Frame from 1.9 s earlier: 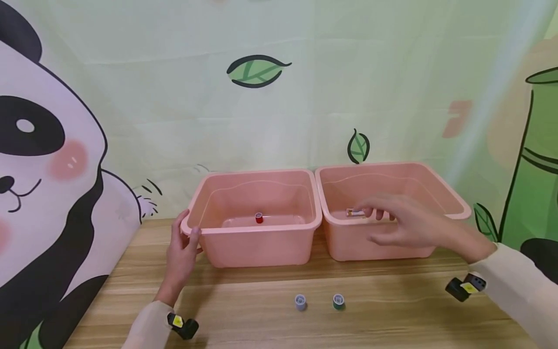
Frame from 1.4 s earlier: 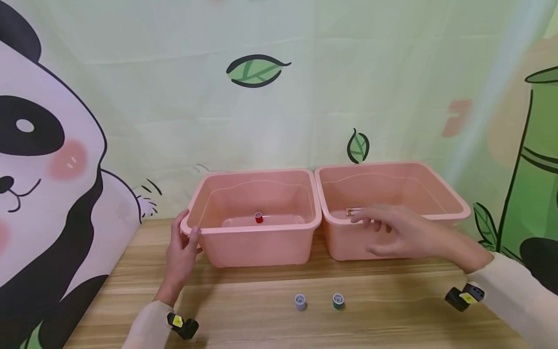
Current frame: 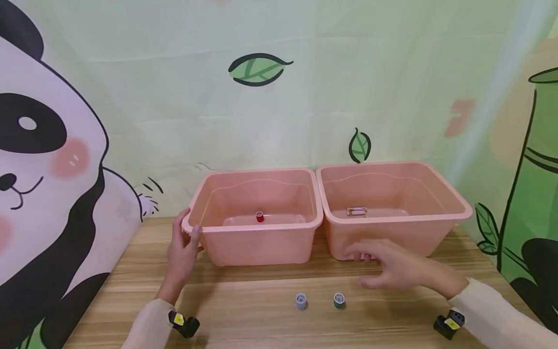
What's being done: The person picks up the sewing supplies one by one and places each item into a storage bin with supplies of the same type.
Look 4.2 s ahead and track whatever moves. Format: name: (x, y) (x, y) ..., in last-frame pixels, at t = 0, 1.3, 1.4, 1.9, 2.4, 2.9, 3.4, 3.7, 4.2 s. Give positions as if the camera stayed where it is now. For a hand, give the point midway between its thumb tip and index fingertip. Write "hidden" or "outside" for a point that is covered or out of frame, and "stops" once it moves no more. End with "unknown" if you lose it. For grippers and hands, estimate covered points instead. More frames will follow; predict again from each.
right hand: (340, 261) (330, 280) (330, 282) (329, 293) stops

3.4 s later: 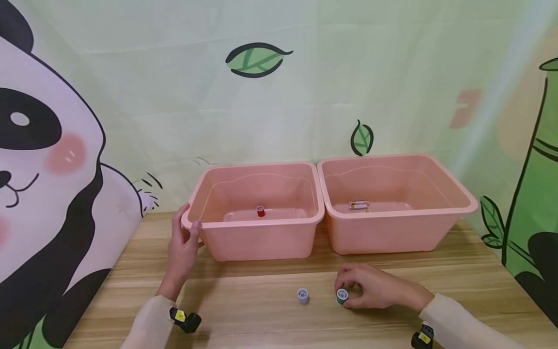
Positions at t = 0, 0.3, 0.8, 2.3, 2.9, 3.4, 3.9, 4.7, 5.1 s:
green thread spool: (342, 296) (342, 296) (342, 296) (337, 277) (336, 270) (332, 259) (323, 241) (311, 225) (306, 216)
right hand: (332, 292) (332, 292) (332, 290) (328, 271) (328, 266) (323, 256) (314, 239) (303, 222) (299, 214)

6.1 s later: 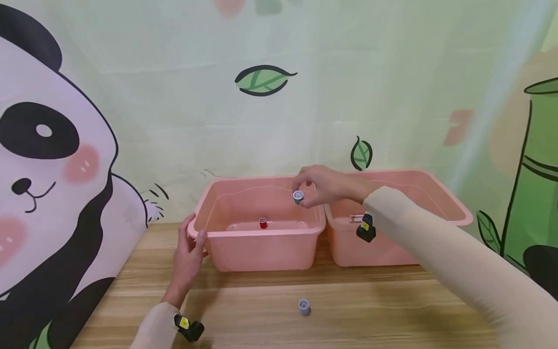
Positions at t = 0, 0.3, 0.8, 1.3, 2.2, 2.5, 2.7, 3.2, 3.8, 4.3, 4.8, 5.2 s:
green thread spool: (298, 197) (292, 192) (281, 184) (274, 185) hidden hidden hidden hidden hidden hidden hidden hidden
right hand: (292, 198) (287, 194) (277, 188) (272, 189) (270, 187) (270, 188) (270, 188) (272, 188) (275, 194) (279, 208) (281, 216) (281, 228)

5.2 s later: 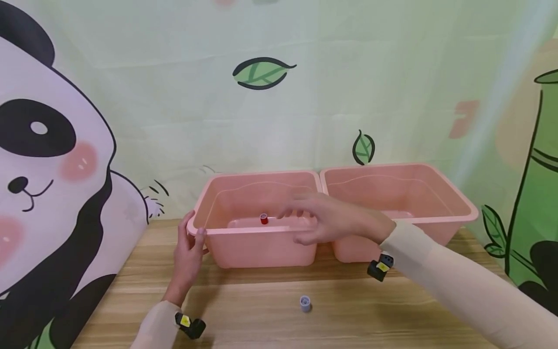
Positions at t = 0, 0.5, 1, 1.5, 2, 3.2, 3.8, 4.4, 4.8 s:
right hand: (281, 225) (283, 246) (285, 259) (286, 268) (290, 280) (298, 299) stops

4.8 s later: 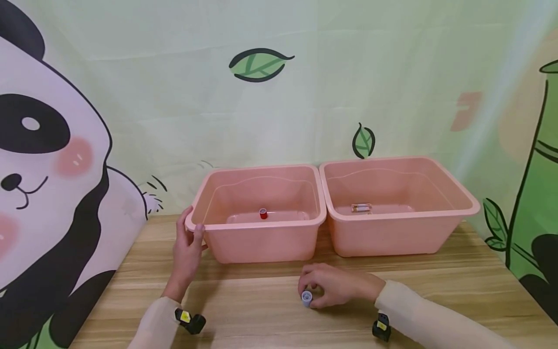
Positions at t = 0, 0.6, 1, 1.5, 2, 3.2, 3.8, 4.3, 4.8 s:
light blue thread spool: (307, 299) (306, 299) (305, 297) (304, 291) (304, 289) (301, 275) (301, 263) (301, 243) (302, 233)
right hand: (300, 292) (300, 292) (299, 291) (299, 286) (298, 283) (294, 269) (294, 260) (294, 240) (296, 231)

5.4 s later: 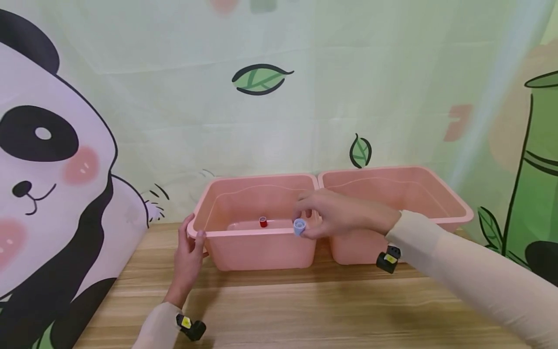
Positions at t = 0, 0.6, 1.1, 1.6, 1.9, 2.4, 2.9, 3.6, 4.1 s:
light blue thread spool: (299, 227) (291, 207) (286, 193) (284, 185) (282, 183) (276, 182) (271, 187) (272, 190) hidden
right hand: (293, 226) (287, 209) (282, 198) (279, 190) (278, 187) (272, 187) (267, 191) stops

